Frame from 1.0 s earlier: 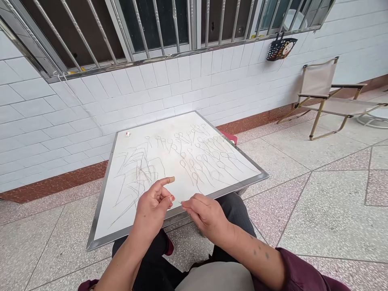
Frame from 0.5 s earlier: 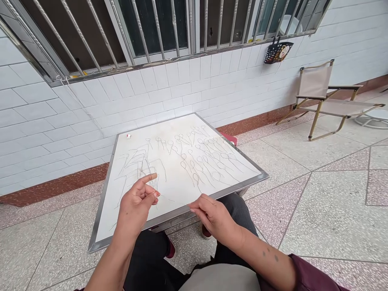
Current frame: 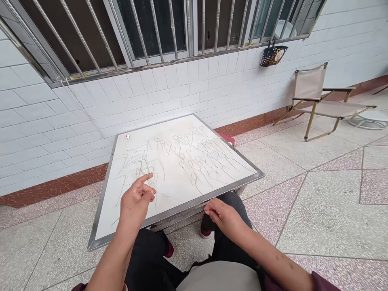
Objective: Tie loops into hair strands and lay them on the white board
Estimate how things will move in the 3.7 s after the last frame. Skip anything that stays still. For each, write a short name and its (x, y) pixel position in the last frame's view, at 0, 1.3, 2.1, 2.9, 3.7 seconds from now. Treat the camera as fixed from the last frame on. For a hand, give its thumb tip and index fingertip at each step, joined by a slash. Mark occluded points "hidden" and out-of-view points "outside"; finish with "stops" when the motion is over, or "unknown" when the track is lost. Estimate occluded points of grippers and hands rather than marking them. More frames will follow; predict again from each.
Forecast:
thin hair strand: (189, 207) (176, 206) (180, 211) (173, 200) (183, 207)
left hand: (156, 190)/(154, 177) (174, 193)/(171, 181) (156, 191)/(154, 177) (160, 188)/(156, 176) (143, 201)/(140, 191)
right hand: (210, 208)/(209, 214) (185, 205)/(180, 207) (194, 217)/(191, 220) (174, 203)/(173, 203) (176, 192)/(177, 194)

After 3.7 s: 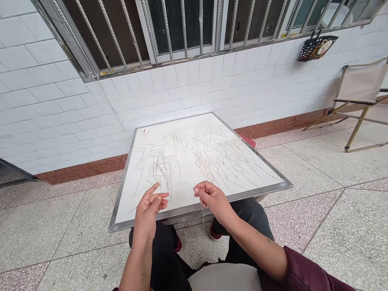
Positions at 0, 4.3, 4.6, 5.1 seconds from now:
thin hair strand: hidden (173, 160) (164, 186) (158, 202)
right hand: (195, 190)/(195, 192) (167, 150)/(166, 148) (171, 185)/(166, 184) (175, 207)/(169, 209)

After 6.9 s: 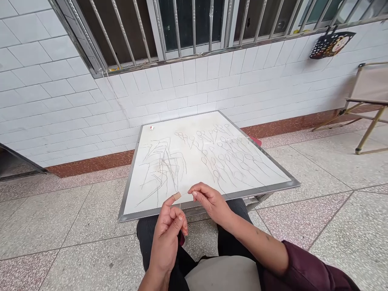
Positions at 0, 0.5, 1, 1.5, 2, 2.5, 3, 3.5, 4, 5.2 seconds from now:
thin hair strand: (182, 204) (183, 214) (185, 225) (184, 229) (186, 226) (186, 234) (181, 232) (186, 225) (185, 225) (189, 220)
left hand: (181, 212)/(179, 195) (176, 224)/(178, 204) (179, 232)/(179, 204) (176, 229)/(183, 212) (182, 224)/(190, 213) (185, 236)/(188, 213) (175, 234)/(177, 211) (187, 222)/(184, 201) (184, 222)/(181, 201) (180, 225)/(185, 201)
right hand: (193, 193)/(189, 196) (193, 207)/(188, 208) (196, 217)/(189, 221) (198, 218)/(190, 222) (197, 219)/(189, 221) (194, 223)/(189, 230) (194, 222)/(189, 227) (193, 224)/(187, 225) (195, 222)/(191, 225) (195, 219)/(190, 223)

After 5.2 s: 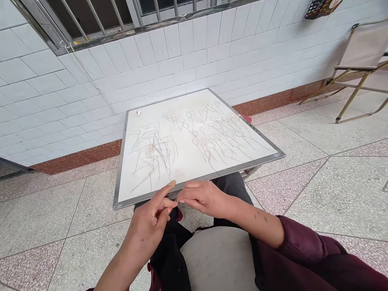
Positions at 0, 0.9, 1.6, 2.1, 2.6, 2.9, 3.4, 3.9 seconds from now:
thin hair strand: (177, 202) (175, 190) (179, 185) (185, 179) (185, 178) (185, 178) (181, 180) (180, 179)
left hand: (168, 207)/(173, 184) (170, 185)/(171, 167) (172, 183)/(173, 165) (177, 181)/(183, 162) (182, 176)/(182, 157) (184, 174)/(180, 156) (184, 175)/(178, 159) (180, 174)/(174, 159)
right hand: (183, 200)/(178, 204) (186, 180)/(177, 190) (184, 185)/(182, 188) (188, 181)/(191, 185) (189, 180)/(188, 179) (189, 180)/(188, 180) (189, 186)/(182, 185) (186, 185)/(182, 186)

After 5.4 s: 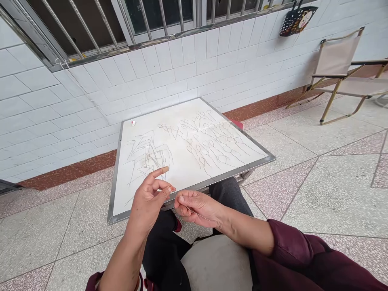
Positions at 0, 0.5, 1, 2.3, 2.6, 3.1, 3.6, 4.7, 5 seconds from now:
thin hair strand: (175, 196) (173, 196) (171, 200) (176, 197) (171, 195) (169, 202) (170, 203) (171, 200) (169, 199)
left hand: (174, 186)/(168, 169) (173, 188)/(167, 171) (166, 187)/(163, 170) (173, 193)/(176, 185) (165, 191)/(168, 188) (163, 193)/(165, 186) (165, 195)/(165, 189) (166, 193)/(164, 186) (165, 191)/(162, 186)
right hand: (178, 198)/(176, 207) (173, 206)/(175, 209) (173, 208)/(173, 214) (173, 200)/(176, 213) (174, 202)/(170, 211) (177, 202)/(175, 210) (176, 208)/(174, 214) (176, 203)/(175, 214) (174, 203)/(172, 207)

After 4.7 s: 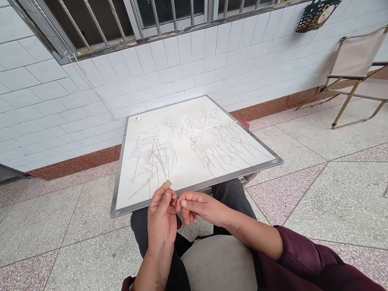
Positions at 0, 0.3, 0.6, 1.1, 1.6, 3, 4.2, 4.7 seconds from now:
thin hair strand: (175, 198) (173, 197) (174, 197) (173, 194) (169, 194) (170, 198) (163, 200) (163, 201)
left hand: (171, 191)/(168, 183) (169, 189)/(166, 183) (170, 189)/(168, 183) (168, 187)/(166, 180) (169, 189)/(165, 184) (164, 191)/(165, 187) (151, 191)/(151, 189) (141, 192)/(140, 189)
right hand: (180, 202)/(178, 212) (178, 201)/(175, 204) (179, 197)/(179, 206) (177, 197)/(177, 202) (176, 200)/(174, 202) (176, 200)/(174, 204) (177, 207)/(171, 208) (183, 212)/(178, 214)

